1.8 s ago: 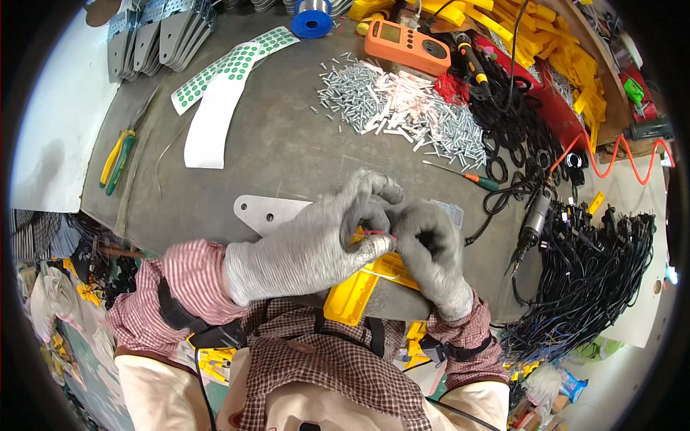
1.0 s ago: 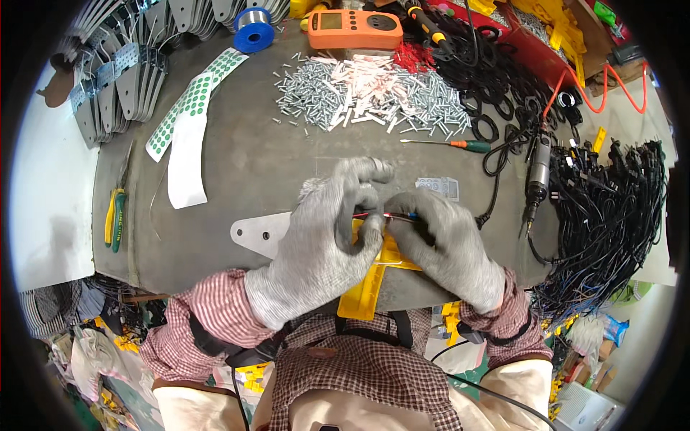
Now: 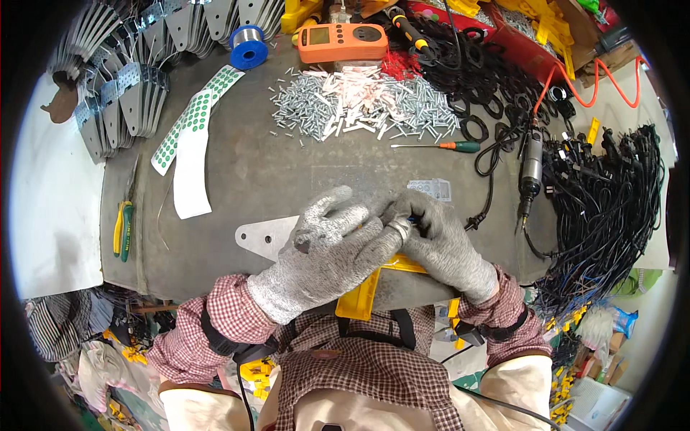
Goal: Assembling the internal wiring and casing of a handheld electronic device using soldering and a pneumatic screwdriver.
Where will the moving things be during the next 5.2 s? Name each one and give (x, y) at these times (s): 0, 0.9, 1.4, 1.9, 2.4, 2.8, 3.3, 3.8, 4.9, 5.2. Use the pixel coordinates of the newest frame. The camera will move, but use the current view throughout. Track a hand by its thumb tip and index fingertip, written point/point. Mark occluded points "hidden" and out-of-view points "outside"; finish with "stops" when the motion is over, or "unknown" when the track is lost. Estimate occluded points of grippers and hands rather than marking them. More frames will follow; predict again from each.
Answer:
yellow device body with metal heating plate: (360, 278) (360, 278) (360, 278) (369, 262) (356, 249) stops
black power cord: (488, 199) (490, 200) (492, 201) (488, 195) (480, 189) (482, 186) (480, 186) (477, 186) (483, 187) (444, 227)
left hand: (372, 247)/(395, 229) (351, 296)/(370, 283) (331, 282)/(353, 264) (361, 263)/(377, 248) (377, 257)/(367, 233) (374, 249)/(371, 225) (368, 263)/(381, 240) (383, 252)/(381, 224) (265, 197)/(270, 185) (143, 245)/(156, 215)
right hand: (387, 239)/(386, 218) (382, 219)/(377, 212) (385, 221)/(380, 213) (423, 261)/(411, 236) (392, 229)/(385, 217) (393, 244)/(390, 228) (386, 245)/(385, 226) (390, 235)/(387, 218) (385, 243)/(385, 218) (441, 119)/(445, 85)

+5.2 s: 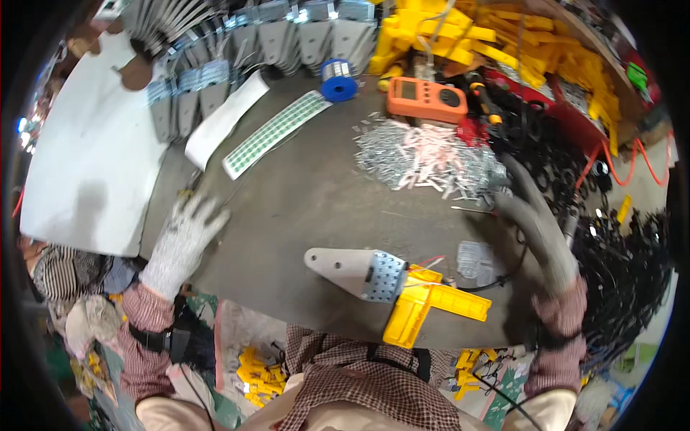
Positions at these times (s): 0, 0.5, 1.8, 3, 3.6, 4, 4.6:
yellow device body with metal heating plate: (401, 286) (401, 286) (401, 286) (401, 286) (401, 286) (426, 294) (427, 294)
black and yellow soldering iron: (487, 106) (554, 154) (498, 185) (496, 204) (494, 205) (574, 174) (490, 102)
strand of solder wire: hidden (334, 150) (344, 175) (354, 188) (354, 197) (281, 179) (281, 179)
left hand: (201, 235)/(222, 212) (391, 238)/(404, 235) (419, 243)/(432, 224) (412, 275)/(438, 251) (411, 284)/(441, 265) (429, 281)/(432, 265) (436, 296)/(452, 260)
right hand: (499, 193)/(506, 159) (571, 129)/(561, 126) (517, 141)/(501, 153) (518, 156)/(502, 168) (517, 156)/(499, 168) (601, 167)/(587, 163) (491, 114)/(494, 88)

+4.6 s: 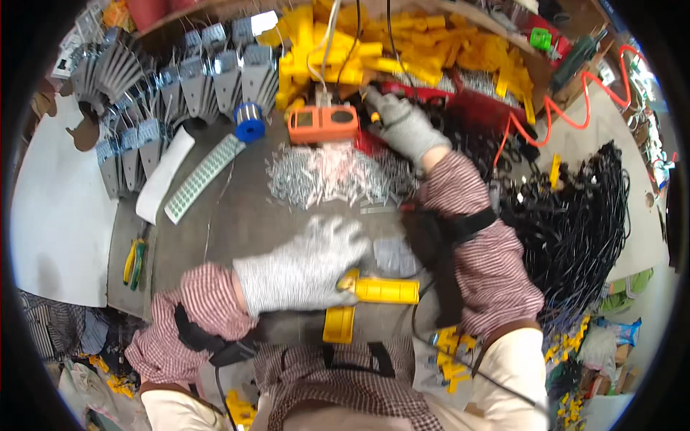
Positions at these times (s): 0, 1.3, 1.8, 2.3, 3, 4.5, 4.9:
yellow device body with metal heating plate: (343, 291) (336, 296) (333, 288) (338, 296) (309, 269) (307, 273) (307, 267)
black power cord: hidden (429, 231) (437, 233) (439, 239) (389, 248) (392, 229) (403, 219)
small green and orange screwdriver: (388, 210) (388, 210) (388, 210) (388, 210) (401, 220) (371, 189) (371, 189)
left hand: (353, 291)/(357, 256) (329, 295)/(334, 268) (327, 311)/(341, 292) (330, 299)/(346, 276) (322, 308)/(321, 277) (355, 237)/(335, 220) (311, 293)/(311, 277)
right hand: (375, 120)/(373, 96) (365, 274)/(363, 265) (356, 254)/(361, 249) (352, 257)/(355, 247) (397, 236)/(394, 219) (404, 246)/(400, 230) (391, 256)/(383, 239)

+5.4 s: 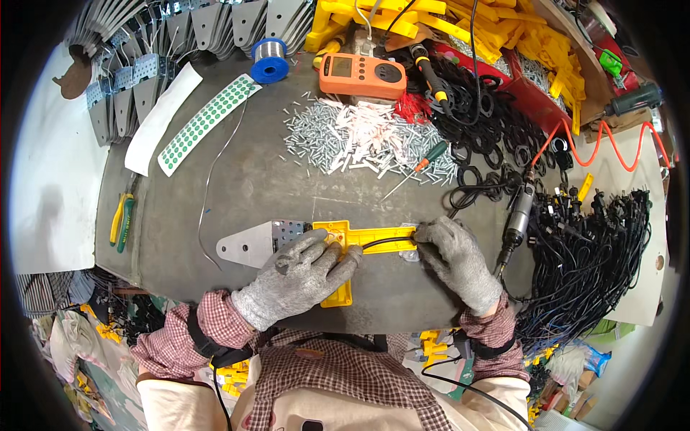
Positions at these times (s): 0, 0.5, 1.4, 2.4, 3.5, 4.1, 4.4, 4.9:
yellow device body with metal heating plate: (323, 241) (316, 242) (305, 244) (317, 241) (299, 245) (295, 249) stops
yellow casing cover: hidden hidden hidden (494, 138) (337, 253) stops
left hand: (329, 269)/(354, 248) (341, 280)/(346, 256) (341, 305)/(333, 271) (352, 309)/(340, 270) (329, 308)/(339, 270) (290, 137)/(281, 122) (300, 128)/(299, 119) (305, 221)/(312, 208)
right hand: (424, 248)/(421, 233) (362, 255)/(342, 234) (464, 38)/(463, 30) (519, 163)/(518, 139) (373, 238)/(371, 219) (317, 145)/(311, 124) (316, 130)/(321, 116) (367, 202)/(360, 194)

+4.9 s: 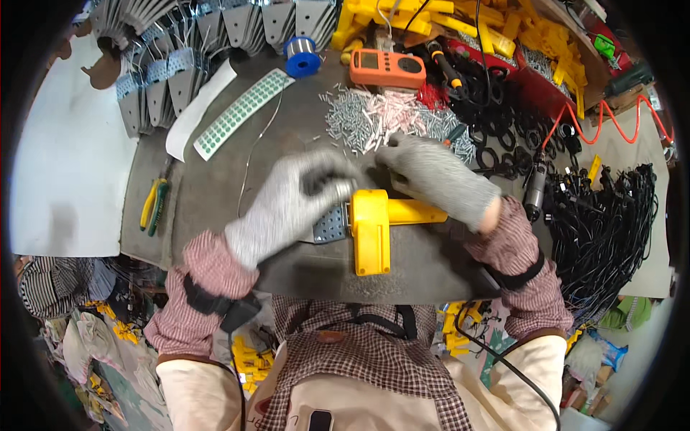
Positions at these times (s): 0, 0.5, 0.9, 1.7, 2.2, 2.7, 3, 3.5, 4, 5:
yellow device body with metal heating plate: (340, 221) (330, 215) (334, 216) (334, 216) (330, 219) (326, 220) (336, 236) (314, 209) (325, 224) (324, 224)
yellow casing cover: (379, 221) (376, 222) (379, 221) (379, 221) (375, 222) (372, 224) (370, 241) (371, 256) (373, 229) (370, 228)
left hand: (343, 193)/(349, 181) (346, 289)/(365, 274) (326, 154)/(330, 128) (342, 108)/(347, 98) (339, 109)/(342, 97) (294, 144)/(302, 131) (421, 200)/(419, 192) (400, 210)/(411, 192) (329, 74)/(326, 59) (304, 103)/(313, 89)
right hand: (397, 177)/(390, 171) (395, 280)/(392, 272) (383, 158)/(374, 150) (361, 99)/(358, 95) (445, 224)/(448, 215) (425, 234)/(431, 221) stops

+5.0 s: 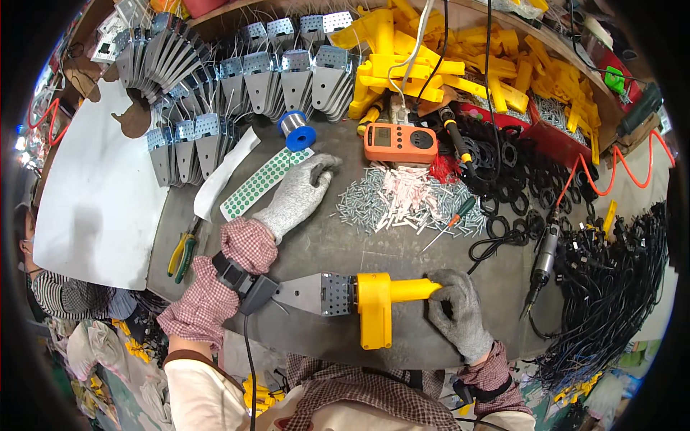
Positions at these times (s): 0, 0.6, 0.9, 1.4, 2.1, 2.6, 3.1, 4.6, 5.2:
yellow device body with metal heating plate: (340, 294) (345, 296) (337, 293) (339, 301) (327, 282) (335, 278) (341, 286) (354, 277) (358, 297)
yellow casing cover: (382, 301) (387, 303) (380, 299) (381, 300) (405, 297) (400, 299) (398, 298) (405, 296) (386, 310)
silver pneumatic screwdriver: (544, 259) (544, 259) (544, 259) (544, 259) (544, 254) (551, 273) (491, 307) (349, 412) (313, 271)
left hand: (327, 176)/(336, 162) (338, 197)/(340, 189) (328, 213)/(324, 202) (363, 280)/(385, 265) (412, 313)/(435, 269) (422, 300)/(435, 272) (427, 304)/(435, 273) (432, 295)/(428, 279) (378, 302)/(385, 273)
right hand: (432, 302)/(438, 295) (437, 303)/(441, 294) (432, 299)/(431, 276) (435, 300)/(432, 279) (527, 269)/(550, 248) (590, 271)/(588, 222) (519, 315)/(519, 265) outside/(377, 392) (361, 290)/(370, 231)

